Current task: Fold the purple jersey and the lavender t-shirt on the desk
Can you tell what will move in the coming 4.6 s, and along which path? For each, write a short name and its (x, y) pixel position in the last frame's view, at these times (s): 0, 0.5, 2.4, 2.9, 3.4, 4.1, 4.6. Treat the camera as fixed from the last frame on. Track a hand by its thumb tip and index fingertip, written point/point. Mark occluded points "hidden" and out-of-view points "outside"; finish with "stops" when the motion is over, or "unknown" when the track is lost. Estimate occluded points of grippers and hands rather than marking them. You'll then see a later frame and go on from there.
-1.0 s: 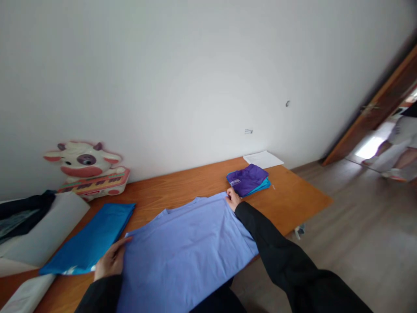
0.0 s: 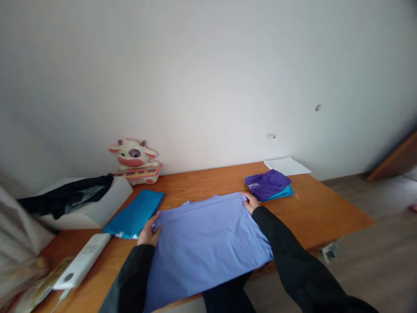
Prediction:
lavender t-shirt: (205, 243) (210, 240) (211, 244) (207, 245) (208, 234) (206, 223) (208, 223)
left hand: (164, 224)/(163, 216) (160, 223)/(160, 210) (147, 302)/outside (136, 309)/outside (138, 284)/(141, 274) (160, 229)/(160, 221) (160, 230)/(155, 220)
right hand: (241, 194)/(240, 192) (244, 203)/(238, 192) (280, 250)/(279, 247) (279, 246)/(279, 244) (273, 223)/(274, 222) (242, 195)/(244, 195) (245, 195)/(246, 193)

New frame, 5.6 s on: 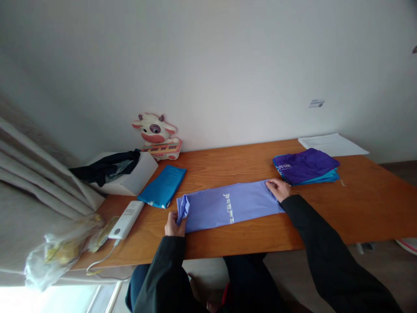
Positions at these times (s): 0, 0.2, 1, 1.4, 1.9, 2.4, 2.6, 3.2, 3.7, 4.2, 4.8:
lavender t-shirt: (229, 205) (225, 208) (240, 203) (237, 204) (237, 205) (238, 207) (239, 206) (239, 206) (239, 207) stops
left hand: (186, 213)/(180, 215) (181, 214)/(170, 213) (237, 200)/(237, 189) (232, 221)/(231, 206) (226, 218)/(233, 210) (226, 218)/(230, 205) (225, 218)/(229, 204) (227, 218)/(229, 204) stops
right hand: (267, 183)/(268, 184) (266, 184)/(266, 184) (265, 186)/(264, 188) (264, 201)/(256, 193) (269, 203)/(260, 200) (264, 204)/(267, 203) (261, 201)/(266, 196) (259, 205)/(263, 202) (258, 207)/(261, 195) (262, 210)/(261, 192) (259, 209)/(258, 203)

